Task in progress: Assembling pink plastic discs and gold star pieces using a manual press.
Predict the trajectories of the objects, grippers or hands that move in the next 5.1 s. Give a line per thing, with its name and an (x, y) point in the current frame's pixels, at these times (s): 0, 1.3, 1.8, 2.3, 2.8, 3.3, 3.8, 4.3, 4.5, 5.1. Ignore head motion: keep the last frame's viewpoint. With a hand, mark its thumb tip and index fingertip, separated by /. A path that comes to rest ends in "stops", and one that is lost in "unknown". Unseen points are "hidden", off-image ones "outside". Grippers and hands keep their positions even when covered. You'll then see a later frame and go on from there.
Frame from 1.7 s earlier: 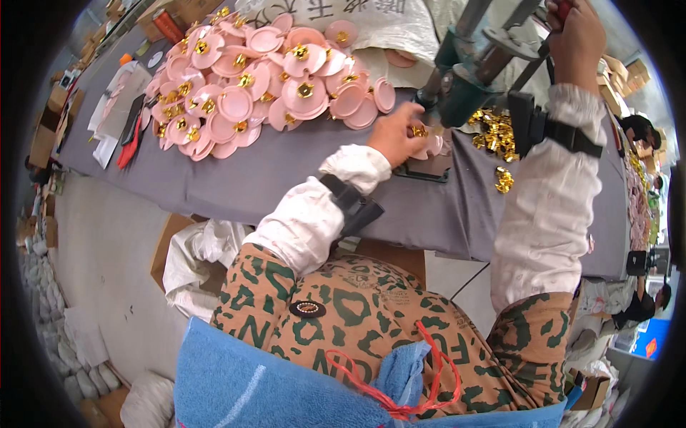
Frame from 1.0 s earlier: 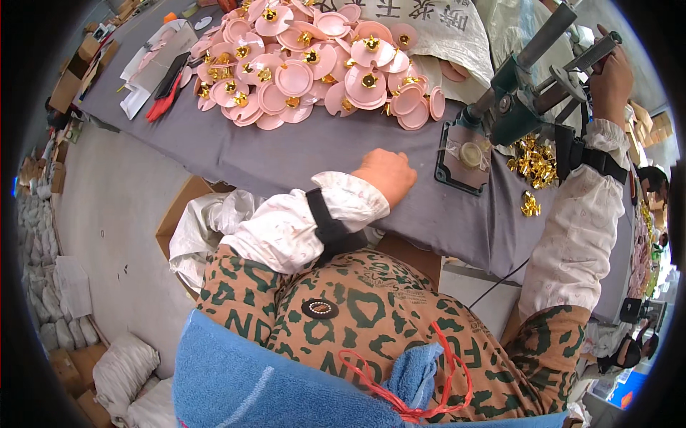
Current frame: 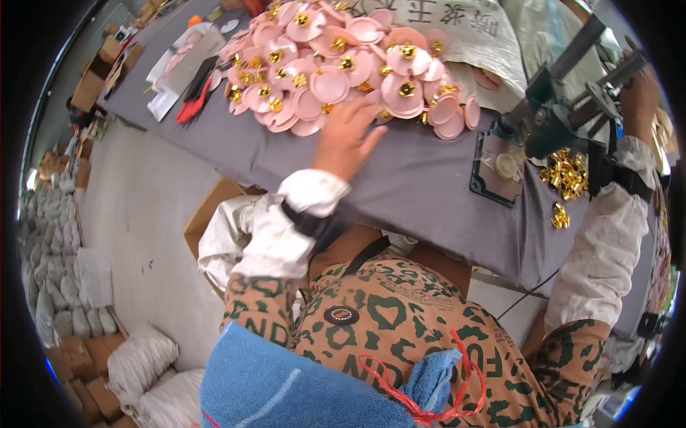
press lever with red grip: (609, 112) (579, 203) (614, 108) (619, 121) (605, 112) (602, 115) (586, 197) (611, 114) (605, 118) (605, 114)
pink disc with gold piece: hidden (521, 171) (497, 171) (473, 176) (473, 176) (473, 176) (473, 176) (473, 176) (473, 176) (283, 237)
pink disc with gold piece: hidden hidden hidden hidden (456, 165) (500, 168) (511, 171) (498, 155) (447, 171) (276, 231)
left hand: (379, 131)/(376, 110) (507, 173)/(507, 153) (481, 178)/(485, 158) (444, 126)/(448, 108) (460, 168)/(452, 154) (499, 174)/(492, 141) (512, 175)/(514, 139) (499, 157)/(496, 128) (454, 150)/(456, 134) (284, 239)/(280, 228)
right hand: (633, 73)/(629, 54) (574, 266)/(563, 257) unknown

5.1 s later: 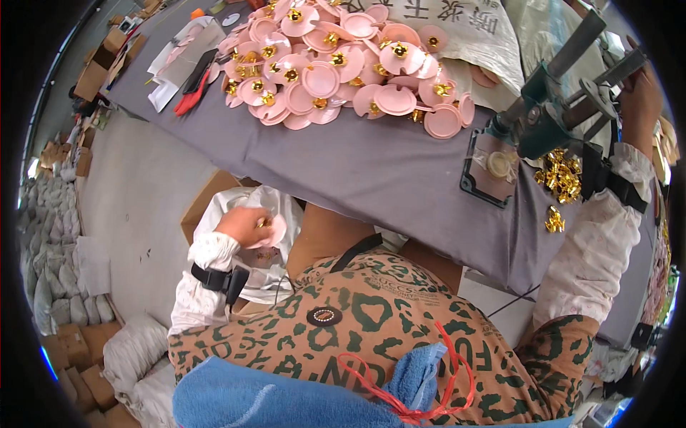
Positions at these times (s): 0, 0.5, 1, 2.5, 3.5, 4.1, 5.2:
press lever with red grip: (605, 116) (601, 116) (598, 114) (608, 122) (608, 118) (606, 177) (605, 116)
pink disc with gold piece: (394, 100) (395, 94) (488, 164) (426, 177) hidden hidden hidden
pink disc with gold piece: (369, 103) (369, 103) (369, 103) (388, 171) (508, 170) (501, 169) (244, 247)
left hand: (273, 233)/(269, 222) (378, 127)/(400, 108) (490, 171)/(487, 156) (387, 176)/(392, 145) (502, 173)/(504, 143) (501, 173)/(500, 133) (258, 231)/(251, 216)

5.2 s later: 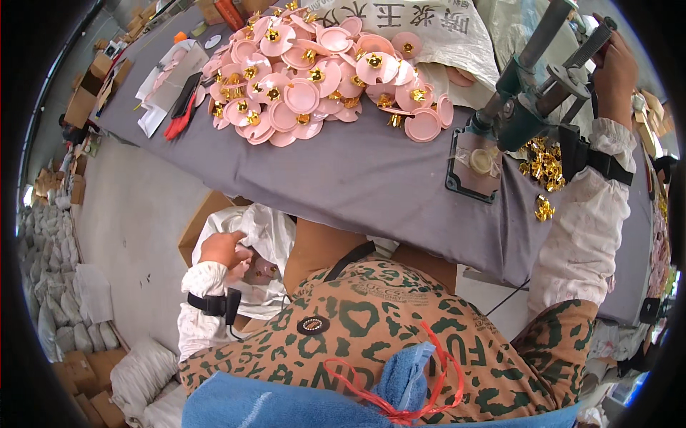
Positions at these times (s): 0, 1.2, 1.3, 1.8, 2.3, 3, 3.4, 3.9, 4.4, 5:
press lever with red grip: (581, 98) (575, 101) (574, 101) (554, 191) (581, 90) (579, 95) (585, 101) (561, 181) (580, 105) (580, 104)
pink disc with gold piece: (422, 124) (475, 167) (482, 164) (485, 165) (463, 161) (431, 164) (410, 166) (410, 166) (410, 166) (263, 241)
pink disc with gold piece: (444, 110) (444, 110) (444, 110) (444, 110) (444, 110) (464, 156) (485, 163) (484, 163) (442, 146) (260, 234)
left hand: (253, 248)/(245, 233) (476, 170)/(473, 137) (481, 167)/(477, 132) (483, 167)/(481, 126) (462, 163)/(455, 127) (465, 167)/(463, 151) (483, 168)/(481, 151) (487, 168)/(486, 139) (446, 138)/(445, 121) (270, 240)/(266, 229)
right hand: (599, 49)/(593, 16) (601, 30)/(594, 16) (601, 27)/(592, 13) (539, 254)/(532, 252) (599, 27)/(593, 21) (603, 30)/(595, 23) (610, 35)/(600, 25) (553, 251)/(547, 240) (594, 40)/(590, 26) (604, 35)/(590, 20)

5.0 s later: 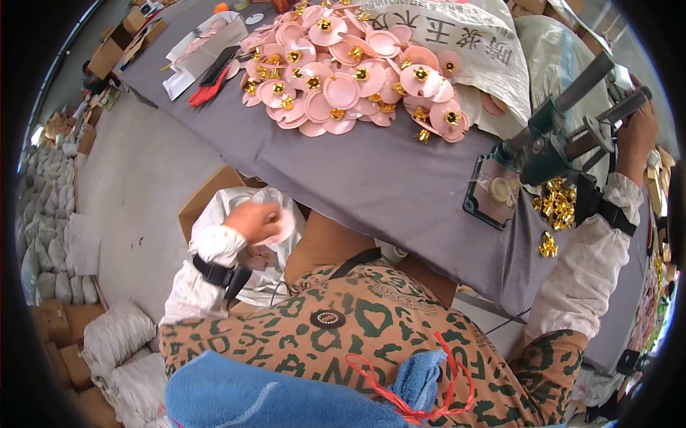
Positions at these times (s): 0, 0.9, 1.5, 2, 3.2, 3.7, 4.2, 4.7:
press lever with red grip: (600, 152) (598, 152) (573, 223) (602, 151) (604, 188) (609, 169) (597, 155) (602, 153)
pink disc with gold piece: hidden (498, 183) (514, 194) (510, 192) (435, 177) (435, 177) (435, 177) (285, 226)
pink disc with gold piece: (449, 119) (449, 119) (449, 119) (449, 119) (500, 190) (501, 190) (397, 203) (283, 218)
left hand: (282, 227)/(279, 216) (482, 185)/(488, 153) (498, 192)/(510, 153) (496, 191)/(504, 157) (496, 191)/(500, 160) (502, 194)/(501, 161) (430, 173)/(432, 158) (285, 227)/(286, 212)
right hand: (634, 92)/(625, 76) (637, 92)/(633, 88) (564, 286)/(562, 276) (641, 95)/(633, 79) (651, 211)/(646, 188) (651, 154)/(646, 133) (635, 90)/(632, 82) (633, 103)/(632, 82)

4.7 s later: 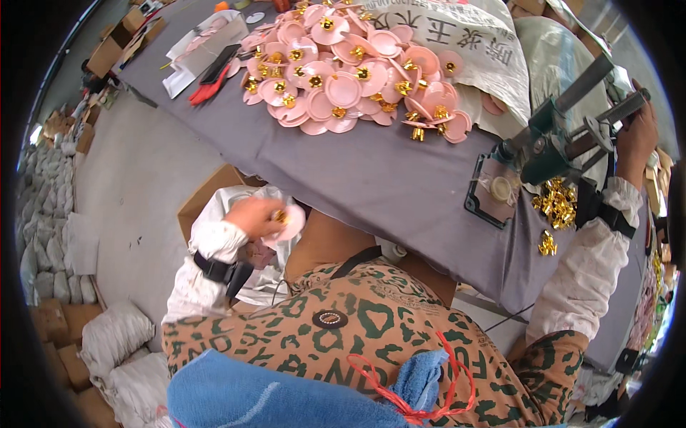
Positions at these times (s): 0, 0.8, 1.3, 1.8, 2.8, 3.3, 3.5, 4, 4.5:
press lever with red grip: (600, 152) (595, 154) (605, 167) (593, 199) (590, 147) (600, 191) (565, 224) (604, 154) (596, 149)
pink disc with gold piece: hidden (474, 164) (504, 190) (502, 188) (418, 184) hidden hidden hidden (397, 190)
pink disc with gold piece: hidden hidden hidden hidden (463, 125) (495, 187) (501, 189) (502, 185) (406, 182)
left hand: (284, 227)/(285, 211) (455, 163)/(461, 143) (498, 185)/(506, 160) (497, 186)/(500, 159) (460, 134)/(468, 119) (495, 188)/(498, 159) (502, 193)/(507, 161) (500, 181)/(499, 153) (397, 187)/(395, 177)
right hand: (631, 102)/(630, 82) (629, 87)/(625, 79) (648, 148)/(651, 138) (618, 245)/(614, 225) (627, 86)/(622, 76) (639, 208)/(637, 188) (545, 281)/(540, 277) (635, 96)/(632, 82) (628, 96)/(625, 79)

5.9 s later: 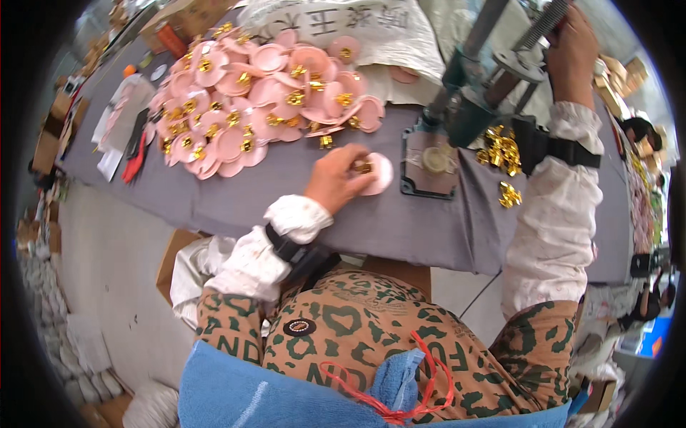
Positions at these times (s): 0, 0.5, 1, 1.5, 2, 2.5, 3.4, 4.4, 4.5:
press lever with red grip: (532, 88) (545, 129) (547, 108) (538, 88) (531, 85) (546, 134) (534, 88) (535, 83) (534, 88)
pink disc with gold piece: (371, 173) (438, 159) (435, 161) (348, 177) (348, 177) (348, 177) (348, 177) hidden hidden
pink disc with gold piece: hidden hidden hidden hidden (410, 148) (435, 159) (369, 163) hidden hidden
left hand: (370, 177)/(363, 154) (436, 163)/(429, 125) (435, 160)/(429, 126) (358, 131)/(359, 121) (409, 152)/(409, 134) (435, 163)/(431, 140) (377, 162)/(375, 142) (318, 142)/(327, 130) (320, 139)/(325, 130)
right hand: (561, 16)/(555, 1) (599, 132)/(594, 121) (611, 90)/(592, 62) (561, 6)/outside (561, 4)/outside (604, 143)/(594, 120) (564, 6)/outside (554, 10)/outside (557, 7)/outside

